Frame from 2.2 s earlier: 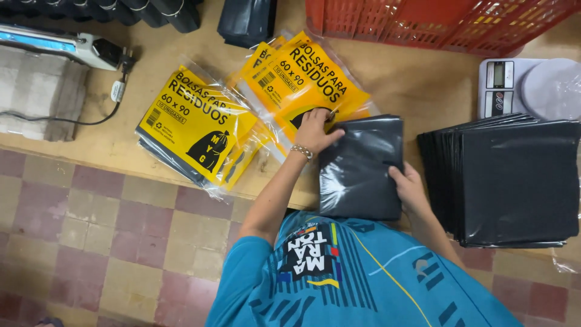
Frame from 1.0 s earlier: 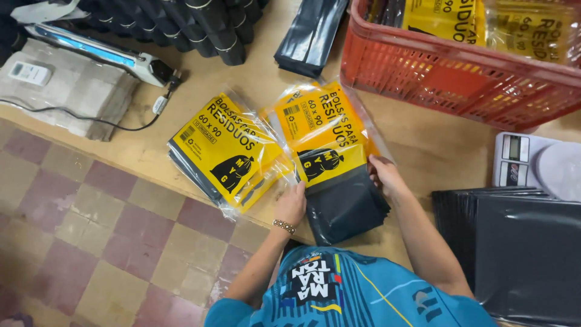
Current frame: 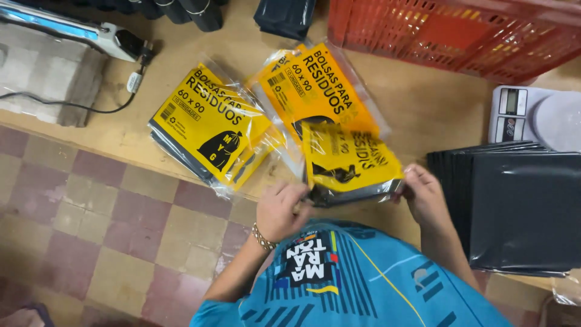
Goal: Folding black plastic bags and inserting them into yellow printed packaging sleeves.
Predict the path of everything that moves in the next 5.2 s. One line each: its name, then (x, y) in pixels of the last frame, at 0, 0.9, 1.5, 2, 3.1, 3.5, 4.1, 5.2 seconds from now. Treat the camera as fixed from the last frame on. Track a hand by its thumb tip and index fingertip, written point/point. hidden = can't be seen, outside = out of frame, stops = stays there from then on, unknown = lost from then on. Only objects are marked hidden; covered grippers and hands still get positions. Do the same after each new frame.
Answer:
yellow printed sleeve: (350, 162) (199, 108) (210, 122) (210, 122) (225, 133) (231, 134) (232, 130) (213, 141)
stack of filled yellow packs: (211, 125) (211, 125) (211, 125) (211, 125) (222, 141) (224, 140) (230, 138) (208, 145)
left hand: (316, 212)/(310, 187) (201, 138)/(206, 141) (330, 160)/(326, 147) (277, 171)/(272, 168) (196, 115)/(184, 106) (195, 112)/(193, 98) (199, 109)/(195, 96) (196, 138)/(196, 128)
right hand: (405, 175)/(402, 179) (383, 163)/(386, 153) (476, 199)/(496, 187) (339, 149)/(345, 130) (220, 152)/(243, 158) (225, 154)/(241, 165) (208, 144)/(228, 151) (221, 158)/(225, 149)

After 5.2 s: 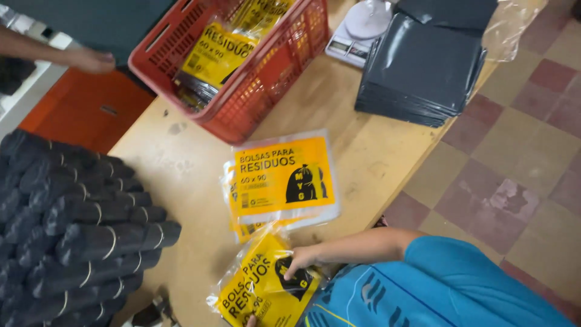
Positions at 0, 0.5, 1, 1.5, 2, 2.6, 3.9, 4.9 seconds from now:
yellow printed sleeve: (267, 283) (293, 226) (280, 119) (190, 4) (253, 20) stops
stack of filled yellow packs: (269, 291) (297, 234) (288, 129) (193, 20) (252, 26) stops
narrow stack of black bags: (447, 13) (447, 13) (447, 13) (447, 13) (447, 13) (447, 13) (448, 8) (476, 0)
left hand: (259, 295)/(250, 292) (281, 238)/(269, 240) (278, 151)/(285, 142) (143, 26)/(159, 9) (271, 75)/(261, 64) (340, 191)/(342, 187) outside (447, 3)/outside
right hand: (287, 279)/(280, 272) (324, 200)/(310, 190) (301, 46)/(295, 51) outside outside (429, 102)/(427, 99) (492, 8)/(490, 18) (491, 3)/(488, 4)

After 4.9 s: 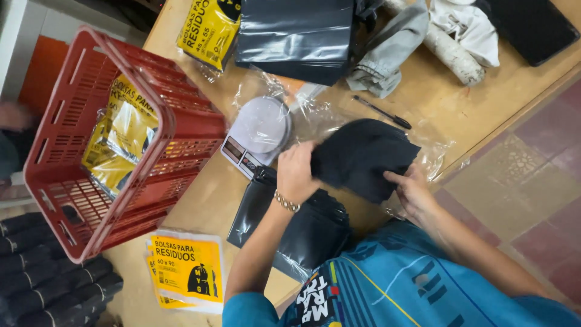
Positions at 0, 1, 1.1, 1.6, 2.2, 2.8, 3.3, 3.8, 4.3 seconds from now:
pile of empty yellow sleeves: (187, 270) (187, 270) (187, 270) (187, 270) (187, 270) (187, 270) (197, 251) (196, 276) (187, 311)
narrow stack of black bags: (363, 160) (248, 303) (228, 326) outside (231, 293) (250, 284) (248, 285) (242, 286) (219, 294)
left hand: (316, 173)/(316, 144) outside outside outside (204, 297)/(197, 282) (173, 289)/(166, 289) (167, 282)/(153, 284) (172, 323)/(167, 320) outside
right hand: (378, 171)/(391, 151) (308, 248)/(302, 231) (280, 275)/(277, 245) outside/(215, 306) (247, 289)/(261, 273) (264, 288)/(280, 275) (262, 291)/(275, 277) (259, 293)/(271, 283) (236, 311)/(252, 295)

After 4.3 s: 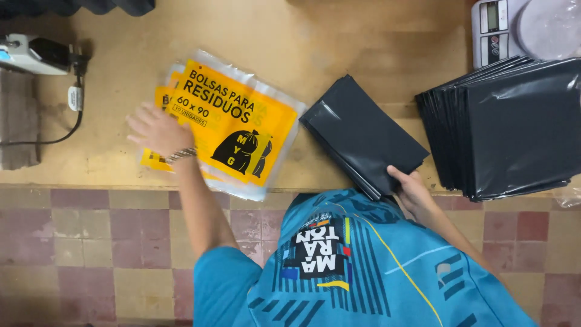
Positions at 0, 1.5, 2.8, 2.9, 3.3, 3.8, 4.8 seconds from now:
narrow stack of black bags: (363, 136) (365, 136) (355, 131) (354, 135) (352, 131) (351, 132) (351, 126)
left hand: (184, 125)/(152, 105) (342, 112)/(335, 100) (334, 113)/(336, 115) (331, 110)/(332, 115) (334, 111)/(335, 112) (334, 111)/(333, 111) (327, 112)/(333, 115)
right hand: (383, 165)/(390, 164) (369, 131)/(379, 112) (347, 88)/(351, 93) (347, 95)/(353, 99) (354, 100)/(352, 103) (357, 101)/(359, 99) (347, 82)/(349, 85)

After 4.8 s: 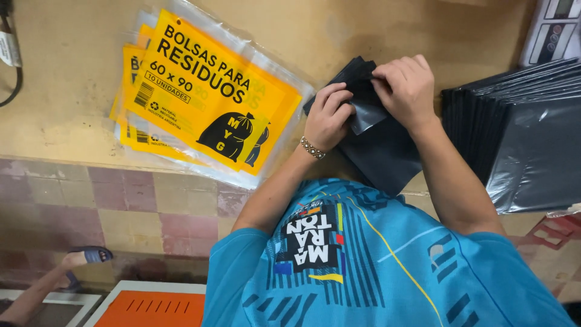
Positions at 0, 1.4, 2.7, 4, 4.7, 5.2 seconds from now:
right hand: (375, 69)/(378, 75) (379, 83)/(380, 90) (368, 76)/(372, 70) (372, 91)/(369, 95) (376, 75)/(379, 80) (373, 81)/(380, 72)

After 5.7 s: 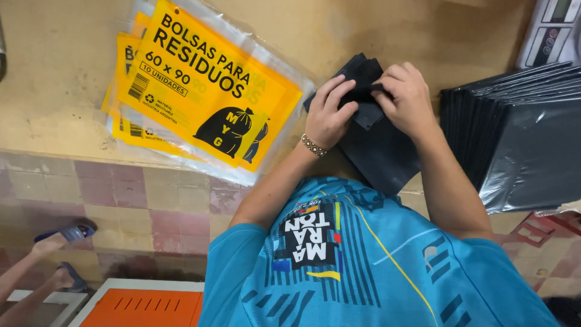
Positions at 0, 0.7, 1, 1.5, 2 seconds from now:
right hand: (373, 89)/(376, 88) (383, 84)/(377, 84) (372, 79)/(384, 73) (378, 88)/(382, 88) (372, 81)/(382, 70)

